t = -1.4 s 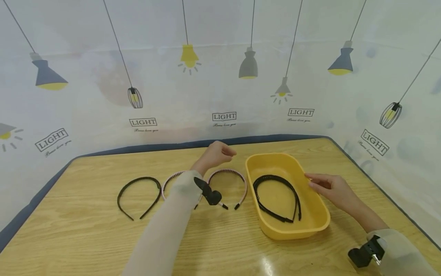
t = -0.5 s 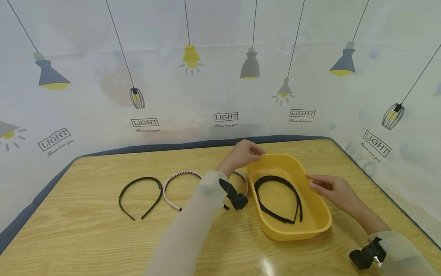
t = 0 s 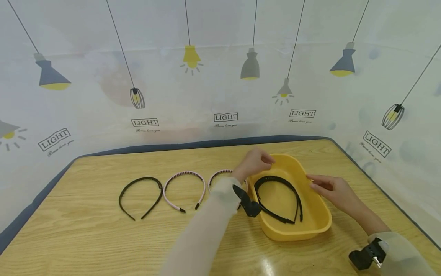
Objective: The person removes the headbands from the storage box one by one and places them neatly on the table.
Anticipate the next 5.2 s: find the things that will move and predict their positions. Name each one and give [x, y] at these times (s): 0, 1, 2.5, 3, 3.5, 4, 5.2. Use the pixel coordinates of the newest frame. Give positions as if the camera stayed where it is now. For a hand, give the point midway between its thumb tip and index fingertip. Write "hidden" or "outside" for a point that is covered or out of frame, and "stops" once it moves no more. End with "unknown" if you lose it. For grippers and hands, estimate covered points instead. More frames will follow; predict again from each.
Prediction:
thin black toothed headband: [278, 198] [278, 198] [279, 198] [278, 196] [276, 190] [273, 177] [236, 166]
left hand: [271, 163] [277, 171] [272, 173] [273, 171] [271, 166] [268, 153] [235, 142]

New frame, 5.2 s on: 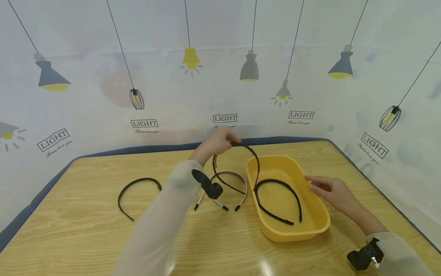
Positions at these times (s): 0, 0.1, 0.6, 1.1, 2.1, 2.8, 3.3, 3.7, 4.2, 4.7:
thin black toothed headband: [236, 167] [232, 167] [217, 173] [203, 183] [161, 205] [140, 220] [127, 234] [126, 244] [126, 250] [128, 251]
left hand: [234, 143] [231, 143] [218, 148] [205, 159] [168, 178] [152, 190] [143, 202] [142, 210] [143, 217] [146, 218]

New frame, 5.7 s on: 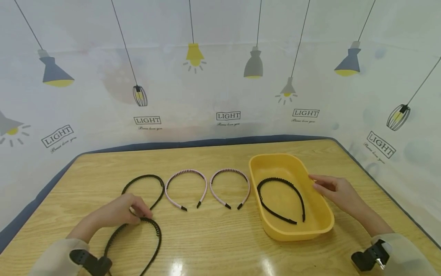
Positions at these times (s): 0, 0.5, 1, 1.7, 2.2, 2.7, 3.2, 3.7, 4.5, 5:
left hand: [153, 214] [165, 199] [190, 184] [221, 175] [246, 174] [267, 170] [279, 170] [283, 167] [283, 170] [281, 175]

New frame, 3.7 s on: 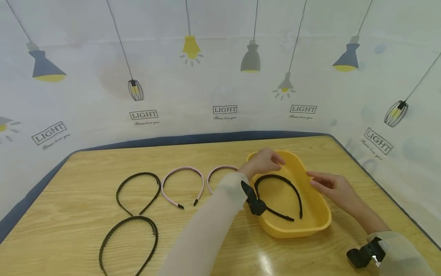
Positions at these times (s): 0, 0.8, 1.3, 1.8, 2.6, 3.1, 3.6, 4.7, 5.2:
thick black ridged headband: [278, 197] [278, 197] [278, 197] [279, 197] [280, 196] [279, 188] [281, 179] [259, 167] [243, 170]
left hand: [280, 164] [281, 167] [278, 172] [275, 173] [275, 170] [274, 163] [275, 155] [260, 142] [247, 145]

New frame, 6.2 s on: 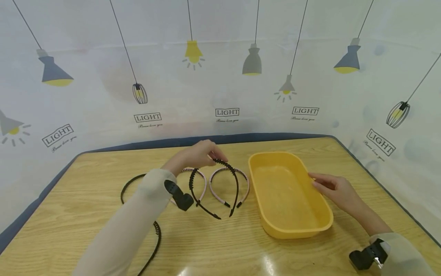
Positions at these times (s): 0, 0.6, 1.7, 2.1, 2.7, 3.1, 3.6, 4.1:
thick black ridged headband: [214, 188] [201, 202] [191, 225] [189, 233] [188, 237] [188, 239] stops
left hand: [223, 162] [213, 174] [204, 194] [202, 201] [201, 205] [202, 206] stops

